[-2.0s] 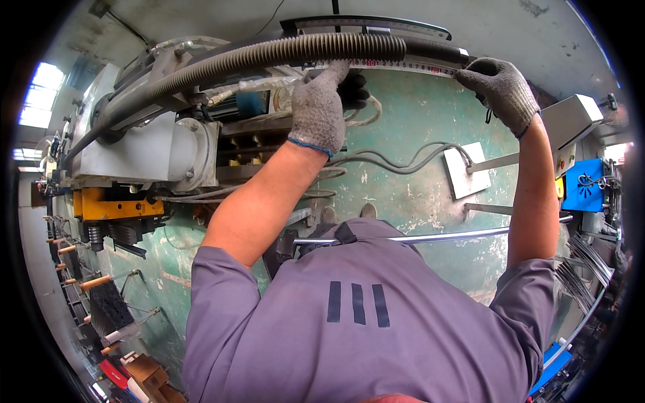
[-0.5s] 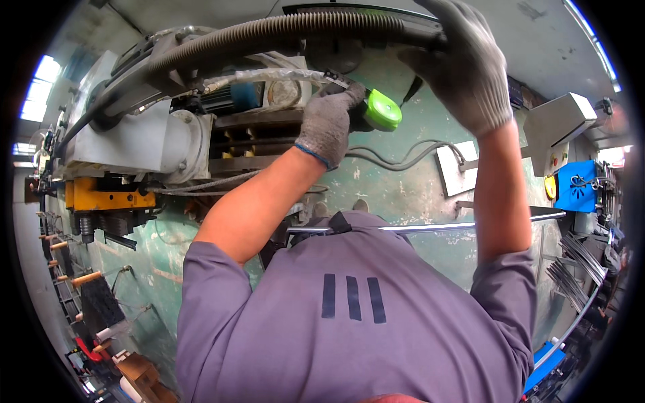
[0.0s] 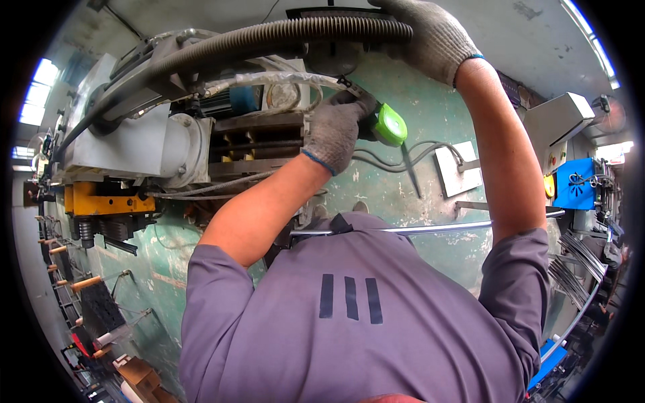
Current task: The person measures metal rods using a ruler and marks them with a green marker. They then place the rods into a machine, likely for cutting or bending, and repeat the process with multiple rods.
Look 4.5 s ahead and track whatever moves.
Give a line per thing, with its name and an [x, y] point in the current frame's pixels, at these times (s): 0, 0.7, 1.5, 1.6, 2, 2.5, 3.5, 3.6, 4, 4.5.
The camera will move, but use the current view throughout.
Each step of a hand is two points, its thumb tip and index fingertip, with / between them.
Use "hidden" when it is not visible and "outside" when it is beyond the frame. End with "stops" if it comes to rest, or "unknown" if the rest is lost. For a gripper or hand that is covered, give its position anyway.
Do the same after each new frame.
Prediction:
green tape measure: [389, 125] [394, 134] [393, 133] [392, 133] [391, 129] [388, 107] [480, 74] [480, 74] [477, 67] [477, 64]
left hand: [370, 97]/[372, 95] [380, 106]/[381, 106] [378, 106]/[380, 104] [378, 106]/[379, 105] [374, 101]/[376, 101] [366, 88]/[368, 90] [343, 58]/[350, 63] [343, 57]/[349, 62] [339, 53]/[347, 58] [339, 52]/[347, 59]
right hand: [388, 38]/outside [389, 35]/outside [387, 52]/outside [385, 46]/outside [396, 28]/outside [367, 118]/[382, 96] [466, 71]/[472, 78] [465, 71]/[471, 78] [462, 64]/[468, 72] [459, 62]/[468, 72]

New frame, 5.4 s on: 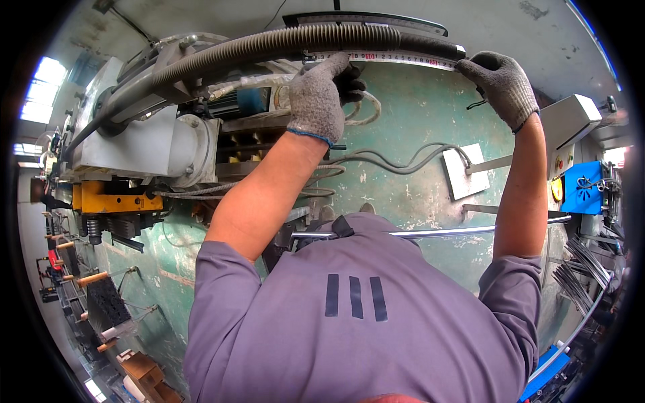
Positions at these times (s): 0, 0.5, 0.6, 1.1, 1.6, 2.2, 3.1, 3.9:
green tape measure: [478, 64] [477, 78] [466, 87] [392, 109] [351, 108] [260, 177] [223, 209] [257, 295]
left hand: [338, 55]/[347, 62] [338, 60]/[346, 66] [341, 67]/[350, 75] [363, 97]/[371, 88] [338, 90]/[352, 91] [255, 158]/[265, 154] [210, 196]/[215, 185] [246, 288]/[248, 281]
right hand: [460, 63]/[471, 73] [458, 82]/[467, 88] [445, 92]/[455, 95] [368, 120]/[387, 89] [335, 125]/[358, 81] [382, 60]/[378, 48] [348, 125]/[346, 125] [311, 160]/[321, 156]

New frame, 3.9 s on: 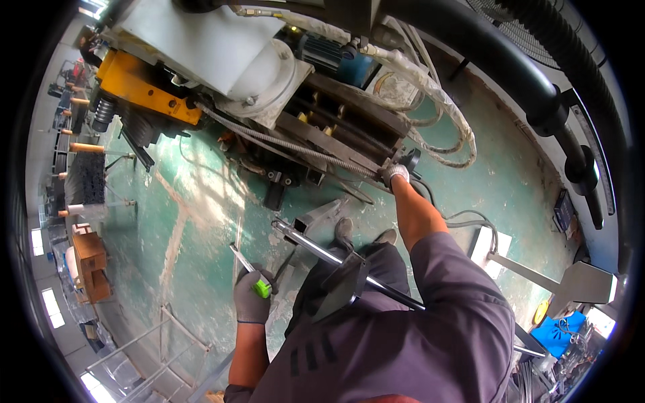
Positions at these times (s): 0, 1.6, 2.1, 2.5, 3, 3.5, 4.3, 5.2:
green tape measure: [262, 287] [409, 323] [481, 362] [504, 370] [520, 348] [532, 328] hidden hidden
metal hex key: hidden hidden [497, 370] [509, 376] [542, 350] [562, 329] [587, 231] [561, 182]
left hand: [254, 275]/[259, 266] [411, 330]/[409, 317] [482, 369]/[480, 361] [503, 377]/[502, 368] [533, 352]/[530, 348] [538, 326]/[532, 323] [538, 276]/[532, 277] [533, 229]/[530, 231]
right hand: [379, 166]/[389, 167] [481, 373]/[478, 371] [500, 371]/[501, 369] [511, 376]/[510, 374] [518, 376]/[515, 375] [569, 321]/[567, 321] [588, 219]/[586, 222] [565, 182]/[560, 188]

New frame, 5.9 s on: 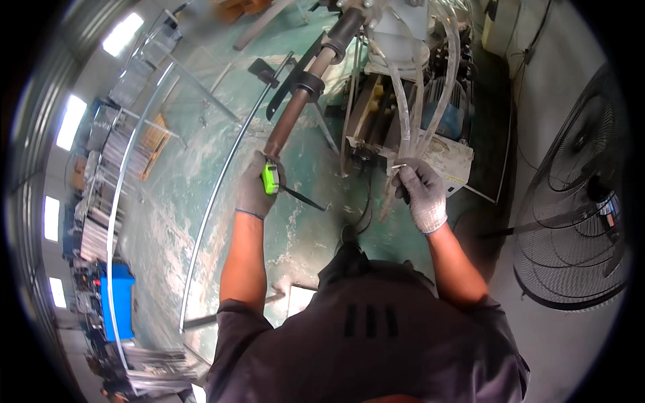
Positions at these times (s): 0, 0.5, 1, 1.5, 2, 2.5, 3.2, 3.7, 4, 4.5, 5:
green tape measure: [270, 178] [276, 131] [282, 125] [305, 164] [337, 166] [383, 153] [390, 150] [390, 130] [390, 130] [390, 130] hidden
metal hex key: [399, 168] [353, 108] [340, 98] [337, 157] [348, 172] hidden hidden [371, 166] [366, 129] [343, 103] [332, 99]
left hand: [255, 152]/[275, 159] [279, 85]/[305, 101] [285, 90]/[302, 109] [308, 149]/[315, 152] [342, 161]/[341, 160] [307, 213]/[308, 211] [285, 188]/[288, 187] [266, 111]/[295, 120] [276, 81]/[316, 98] [294, 79]/[315, 97] [295, 78]/[311, 94]
right hand: [404, 168]/[396, 167] [360, 108]/[354, 108] [334, 100]/[335, 96] [324, 160]/[334, 157] [335, 172]/[336, 181] [382, 149]/[383, 161] [388, 147]/[400, 158] [374, 157]/[371, 164] [368, 126]/[368, 132] [341, 106]/[343, 101] [339, 107]/[335, 95]

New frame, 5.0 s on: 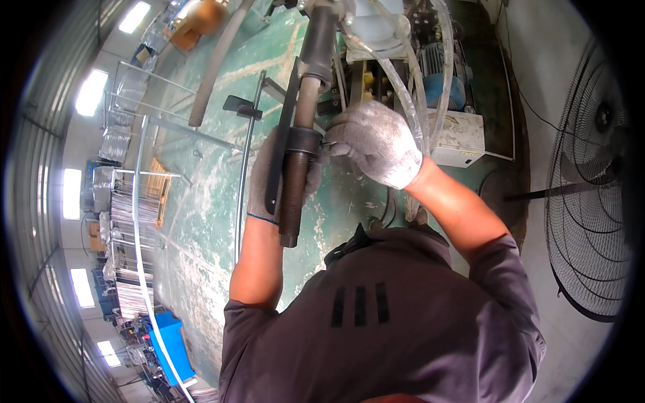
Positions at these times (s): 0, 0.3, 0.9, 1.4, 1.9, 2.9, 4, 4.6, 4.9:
right hand: [343, 149]/[335, 138] [344, 145]/[330, 136] [351, 148]/[336, 140] [347, 144]/[336, 137] [350, 146]/[338, 139] [352, 131]/[350, 117] [345, 153]/[346, 141] [352, 147]/[348, 135] [352, 147]/[339, 135]

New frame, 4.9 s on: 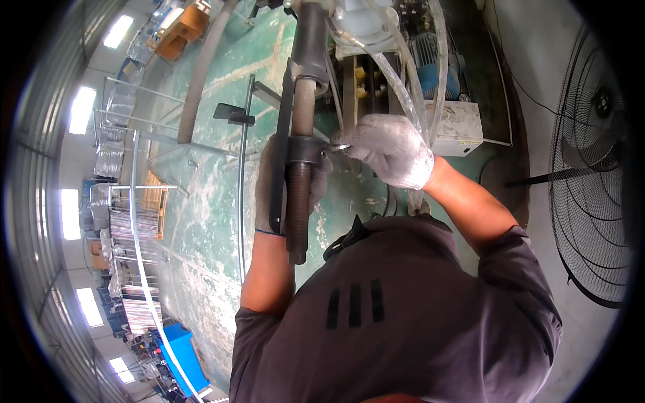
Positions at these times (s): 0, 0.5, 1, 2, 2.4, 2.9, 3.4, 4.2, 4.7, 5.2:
metal hex key: [340, 147] [336, 148] [337, 146] [330, 147] [339, 135] [340, 136] [338, 145] [343, 161] [354, 136] [379, 123]
left hand: [270, 136]/[314, 148] [268, 137]/[309, 147] [320, 156]/[308, 148] [273, 139]/[303, 148] [286, 147]/[301, 150] [317, 162]/[303, 149] [304, 153]/[306, 147] [271, 177]/[310, 180] [292, 220]/[300, 223] [279, 253]/[266, 242]
right hand: [355, 151]/[340, 139] [361, 143]/[340, 142] [362, 142]/[340, 138] [354, 139]/[331, 138] [354, 136]/[341, 118] [347, 133]/[346, 115] [345, 143]/[358, 134] [352, 168]/[344, 151] [348, 136]/[349, 119] [384, 130]/[387, 125]

